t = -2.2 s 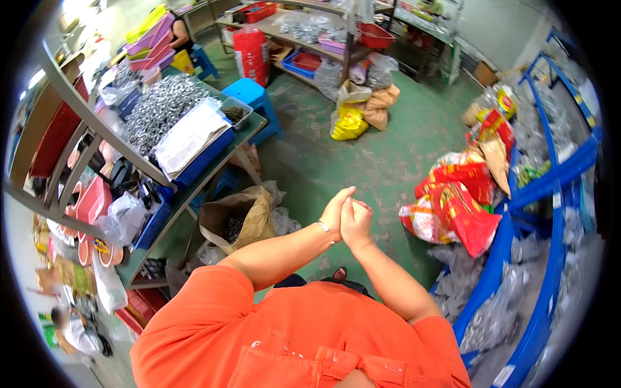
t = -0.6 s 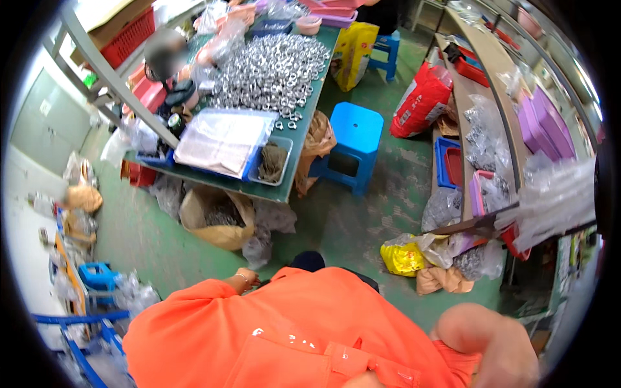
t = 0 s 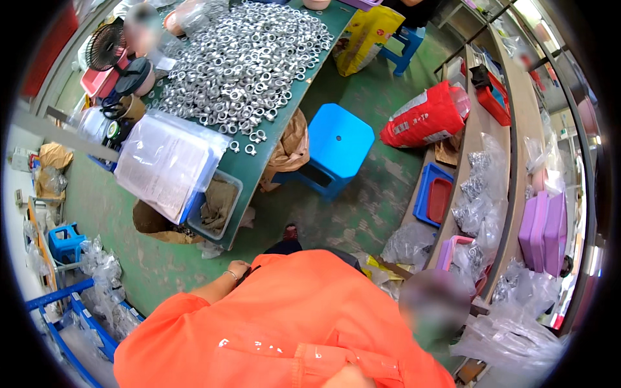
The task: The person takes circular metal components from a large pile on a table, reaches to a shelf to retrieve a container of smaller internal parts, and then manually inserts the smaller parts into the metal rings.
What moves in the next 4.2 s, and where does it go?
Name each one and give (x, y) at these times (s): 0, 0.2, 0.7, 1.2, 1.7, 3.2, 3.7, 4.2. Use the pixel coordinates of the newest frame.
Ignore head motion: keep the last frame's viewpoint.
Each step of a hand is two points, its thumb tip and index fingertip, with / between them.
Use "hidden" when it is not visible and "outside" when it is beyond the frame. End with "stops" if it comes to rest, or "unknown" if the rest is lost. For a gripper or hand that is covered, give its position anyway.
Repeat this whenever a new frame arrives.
left hand: (247, 267)/(250, 268) (259, 258)/(262, 258) (340, 236)/(336, 237) (336, 207)/(337, 208) (319, 196)/(316, 200) (323, 119)/(322, 118) (289, 154)/(279, 167) (275, 151)/(268, 160)
right hand: (368, 306)/(367, 308) (385, 273)/(382, 275) (419, 190)/(420, 194) (380, 167)/(380, 175) (340, 158)/(344, 162) (352, 81)/(346, 86) (343, 89)/(346, 87) (296, 111)/(293, 113)

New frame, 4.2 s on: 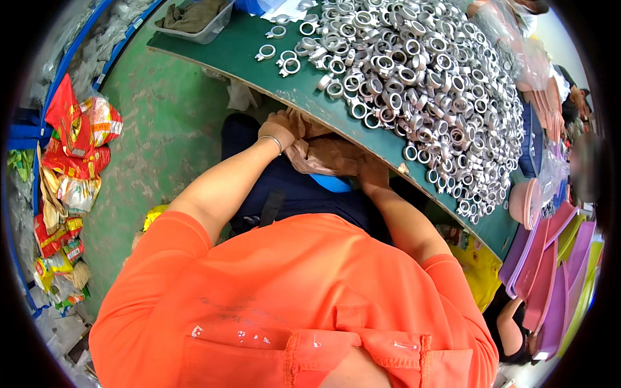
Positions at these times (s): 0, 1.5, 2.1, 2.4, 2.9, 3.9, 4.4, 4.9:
silver metal ring: hidden hidden hidden hidden hidden (490, 184) (507, 143) (510, 150)
left hand: (299, 123)/(290, 115) (257, 140)/(233, 123) (240, 136)/(221, 129) (247, 141)/(224, 130) (253, 182)/(217, 152) (253, 176)/(217, 143) (245, 178)/(207, 150) (242, 177)/(206, 149)
right hand: (363, 162)/(360, 157) (391, 200)/(412, 192) (396, 198)/(407, 187) (377, 228)/(388, 206) (394, 189)/(401, 178) (485, 186)/(491, 182) (502, 139)/(510, 143) (506, 156)/(514, 157)

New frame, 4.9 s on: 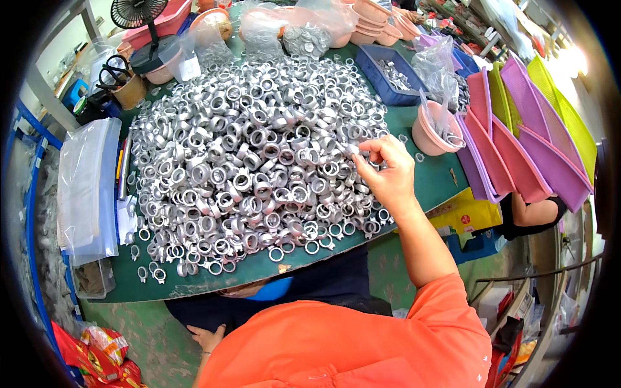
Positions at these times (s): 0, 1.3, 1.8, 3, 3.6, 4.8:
silver metal ring: (355, 150) (404, 182) (424, 186) stops
silver metal ring: (419, 157) (419, 157) (419, 157) (275, 289) (269, 289) (266, 289)
left hand: (222, 327)/(185, 327) (216, 330)/(181, 327) (216, 327)/(181, 325) (260, 319)/(255, 294) (258, 312)/(228, 286) (246, 309)/(241, 303)
right hand: (359, 157)/(364, 150) (408, 179)/(404, 180) (427, 168)/(428, 165) (267, 312)/(261, 309) (263, 301)/(253, 293) (264, 309)/(251, 289)

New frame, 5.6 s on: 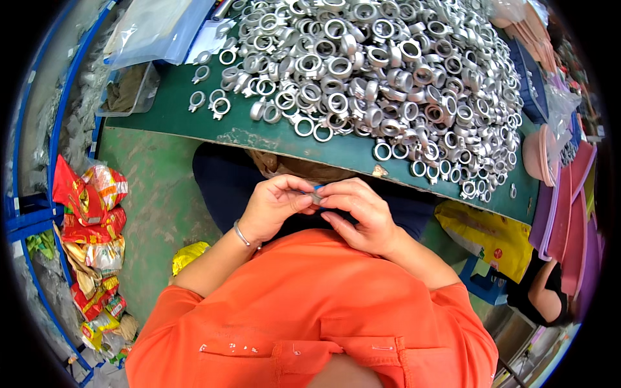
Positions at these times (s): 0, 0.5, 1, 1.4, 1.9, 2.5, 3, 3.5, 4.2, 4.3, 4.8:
brown woven sack: (291, 168) (304, 171) (303, 172) (261, 167) stops
silver metal ring: (382, 151) (379, 151) (359, 169) (349, 179) (342, 181) (339, 177) (345, 170) hidden hidden hidden hidden
silver metal ring: (272, 113) (272, 113) (272, 113) (272, 113) (272, 113) (272, 113) (272, 113) (272, 113) (279, 115) (291, 114) (543, 168)
left hand: (307, 196)/(310, 187) (299, 190)/(293, 174) (304, 184)/(307, 175) (323, 214)/(327, 204) (323, 188)/(326, 171) (320, 175)/(325, 167) (327, 174)/(332, 158) (260, 184)/(263, 180) (240, 193)/(241, 197) (248, 191)/(247, 194) (243, 185)/(242, 190)
right hand: (331, 209)/(330, 198) (384, 165)/(389, 163) (368, 183)/(369, 174) (357, 191)/(354, 182) (350, 191)/(353, 177) (350, 187)/(360, 165) (356, 174)/(362, 167) (303, 181)/(301, 172) (282, 120)/(286, 117) (302, 110)/(302, 113) (535, 171)/(536, 173)

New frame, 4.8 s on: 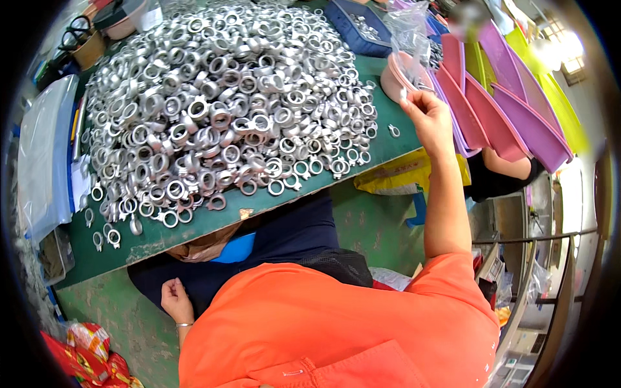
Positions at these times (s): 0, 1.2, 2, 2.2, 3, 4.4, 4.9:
right hand: (398, 103)/(400, 104) (156, 321)/(151, 322) (175, 295)/(172, 287) (176, 298)/(172, 288) (171, 282)/(170, 279) (174, 291)/(172, 286) (175, 292)/(173, 286)

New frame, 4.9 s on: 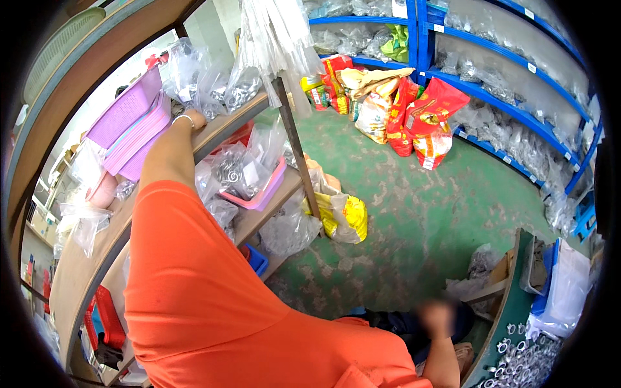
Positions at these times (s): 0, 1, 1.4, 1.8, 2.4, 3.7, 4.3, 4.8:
small silver metal part: hidden (291, 133) (335, 160) (234, 91) hidden hidden hidden hidden
left hand: (204, 122)/(200, 120) (294, 132)/(289, 123) (341, 146)/(336, 148) (244, 88)/(231, 88) (248, 92)/(246, 86) (231, 77)/(232, 73) (217, 67)/(214, 65) (223, 67)/(221, 72)

